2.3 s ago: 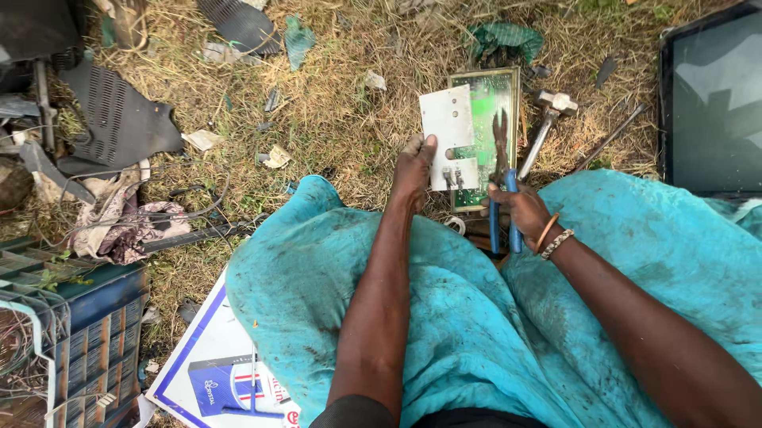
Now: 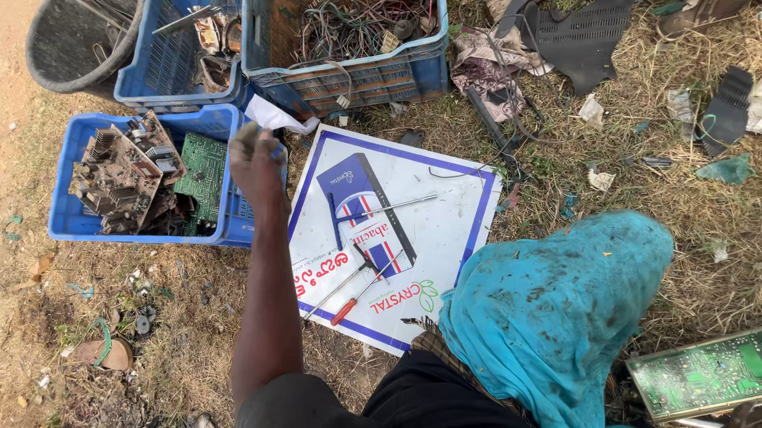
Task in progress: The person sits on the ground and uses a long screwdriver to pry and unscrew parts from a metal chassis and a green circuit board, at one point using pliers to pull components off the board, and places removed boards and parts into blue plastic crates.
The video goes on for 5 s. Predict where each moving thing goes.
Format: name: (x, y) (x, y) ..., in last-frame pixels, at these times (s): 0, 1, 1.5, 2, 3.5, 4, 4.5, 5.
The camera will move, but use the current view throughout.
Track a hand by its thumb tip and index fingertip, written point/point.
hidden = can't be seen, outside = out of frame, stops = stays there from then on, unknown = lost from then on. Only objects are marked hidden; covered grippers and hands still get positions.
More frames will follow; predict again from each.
blue-handled pliers: hidden (658, 395) (674, 272) stops
green circuit board in metal frame: (700, 374) (700, 374) (700, 374) (668, 321) (658, 336) (657, 328) (649, 330) (651, 330)
left hand: (268, 134)/(258, 123) outside (662, 380)/(667, 349) (620, 360)/(657, 330) (634, 359)/(676, 340) (646, 337)/(682, 340) (641, 355)/(674, 346) (664, 373)/(685, 356)
right hand: (732, 408)/(721, 400) (649, 391)/(659, 391) outside (604, 393)/(621, 409) outside outside outside outside

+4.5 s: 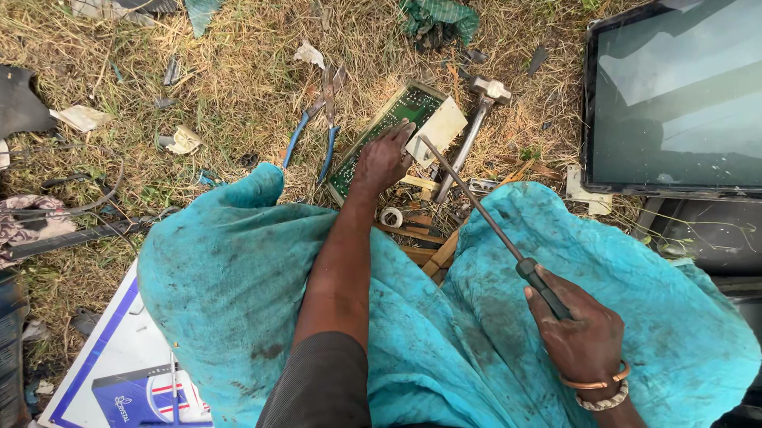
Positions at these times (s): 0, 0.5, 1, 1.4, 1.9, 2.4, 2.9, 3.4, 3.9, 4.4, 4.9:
long green-handled screwdriver: (505, 238) (505, 240) (505, 244) (506, 243) (513, 239) (525, 226) (532, 212) (538, 214) (540, 212) (535, 218) (537, 219)
left hand: (411, 155)/(411, 120) (429, 148)/(421, 117) (424, 140)/(421, 119) (423, 140)/(422, 119) (424, 140)/(424, 119) (426, 140)/(423, 123) (425, 137)/(421, 123) (427, 136)/(426, 120) stops
right hand: (529, 291)/(539, 271) (527, 293)/(538, 273) (527, 298)/(539, 275) (529, 297)/(541, 274) (541, 293)/(551, 267) (559, 273)/(567, 247) (571, 251)/(579, 229) (575, 251)/(581, 239) (581, 260)/(577, 223) (567, 252)/(577, 235) (574, 260)/(585, 243)

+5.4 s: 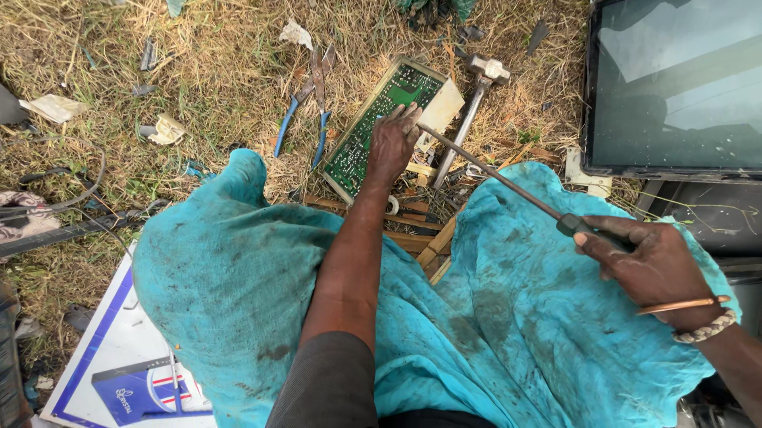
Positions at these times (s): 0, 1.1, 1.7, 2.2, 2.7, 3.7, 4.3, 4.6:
long green-handled screwdriver: (541, 204) (548, 196) (550, 199) (549, 200) (551, 198) (557, 200) (563, 183) (569, 172)
right hand: (577, 242)/(583, 225) (590, 233)/(600, 222) (585, 239)/(600, 225) (585, 238)/(601, 226) (584, 234)/(607, 226) (608, 227)/(609, 218) (616, 203)/(656, 179) (562, 162)/(575, 159)

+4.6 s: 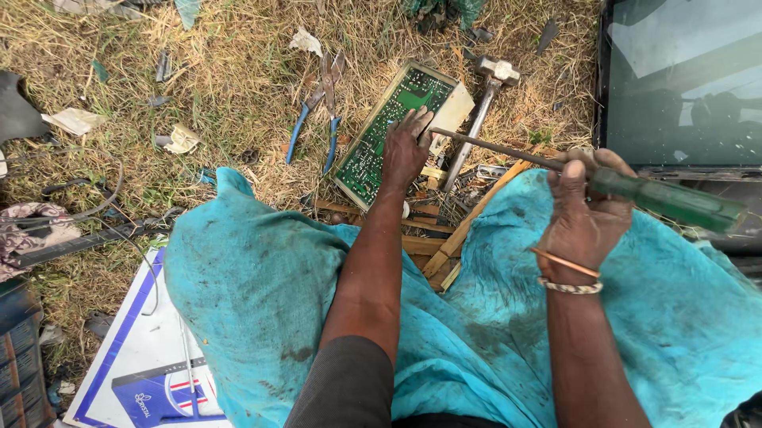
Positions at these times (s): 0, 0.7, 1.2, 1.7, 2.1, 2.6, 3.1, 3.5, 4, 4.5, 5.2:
long green-handled screwdriver: (583, 172) (579, 183) (578, 188) (578, 187) (579, 189) (575, 194) (578, 191) (572, 195) (588, 202) (578, 205) (740, 145)
left hand: (431, 131)/(423, 117) (432, 133)/(421, 114) (432, 130)/(420, 115) (432, 132)/(428, 113) (435, 130)/(428, 112) (432, 131)/(428, 114) (430, 134)/(425, 114) (430, 136)/(421, 114) (425, 128)/(429, 121) (424, 122)/(411, 112) (406, 126)/(412, 122)
right hand: (576, 163)/(589, 159) (545, 162)/(548, 161) (551, 170)/(556, 168) (552, 170)/(555, 169) (551, 172)/(562, 173) (548, 174)/(553, 176) (538, 171)/(550, 170) (523, 173)/(552, 163) (553, 177)/(560, 178) (543, 180)/(551, 183) (712, 128)/(734, 137)

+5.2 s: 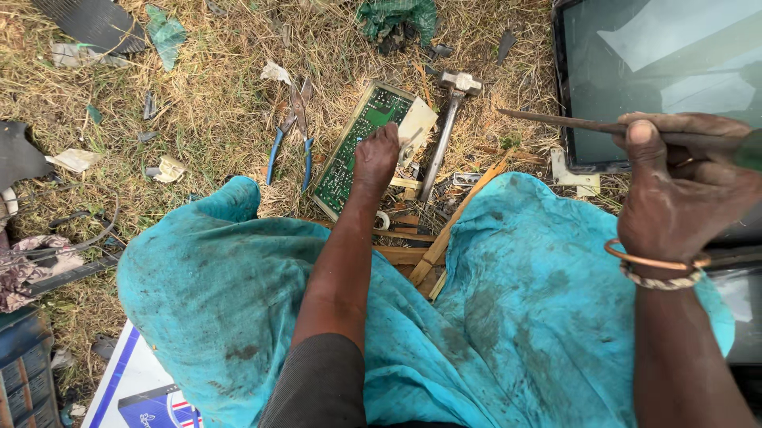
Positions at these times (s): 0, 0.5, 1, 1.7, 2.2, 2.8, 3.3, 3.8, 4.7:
long green-handled screwdriver: (661, 134) (643, 111) (644, 99) (643, 98) (648, 102) (642, 104) (639, 103) stops
left hand: (385, 142)/(391, 138) (383, 144)/(382, 138) (384, 148)/(382, 139) (384, 149)/(385, 142) (383, 149)/(383, 146) (391, 148)/(381, 140) (379, 143)/(384, 129) (373, 145)/(379, 125) (373, 124)/(368, 131)
right hand: (631, 121)/(656, 127) (591, 93)/(610, 95) (600, 82)/(633, 85) (606, 84)/(634, 87) (609, 87)/(640, 88) (599, 89)/(630, 91) (599, 87)/(635, 86) (601, 84)/(636, 83) (600, 81)/(626, 81)

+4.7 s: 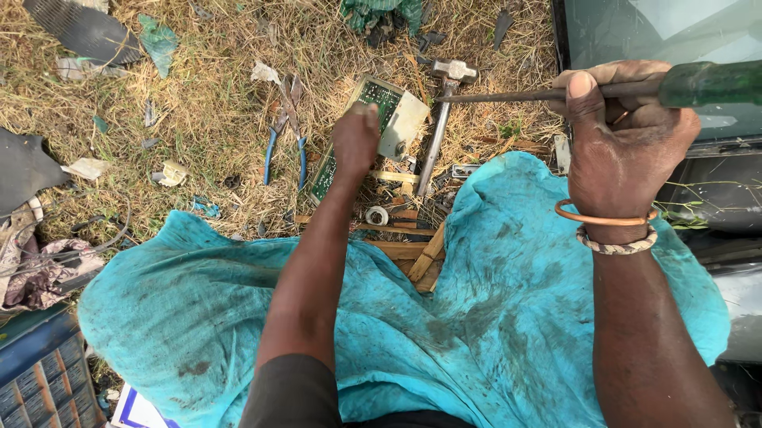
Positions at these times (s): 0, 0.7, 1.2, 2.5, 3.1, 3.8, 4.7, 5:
long green-handled screwdriver: (617, 90) (538, 112) (544, 144) (527, 187) (530, 188) (537, 183) (556, 182) (557, 173)
left hand: (371, 118)/(366, 125) (406, 93)/(390, 90) (428, 121)/(393, 95) (427, 106)/(389, 108) (426, 107)/(390, 106) (425, 107)/(390, 108) (419, 115)/(400, 101) (419, 122)/(405, 108)
right hand: (576, 70)/(607, 68) (569, 115)/(577, 102) (581, 176)/(581, 161) (576, 244)/(582, 217) (581, 241)/(588, 214) (572, 222)/(594, 196) (599, 210)/(618, 193) (588, 196)/(610, 174)

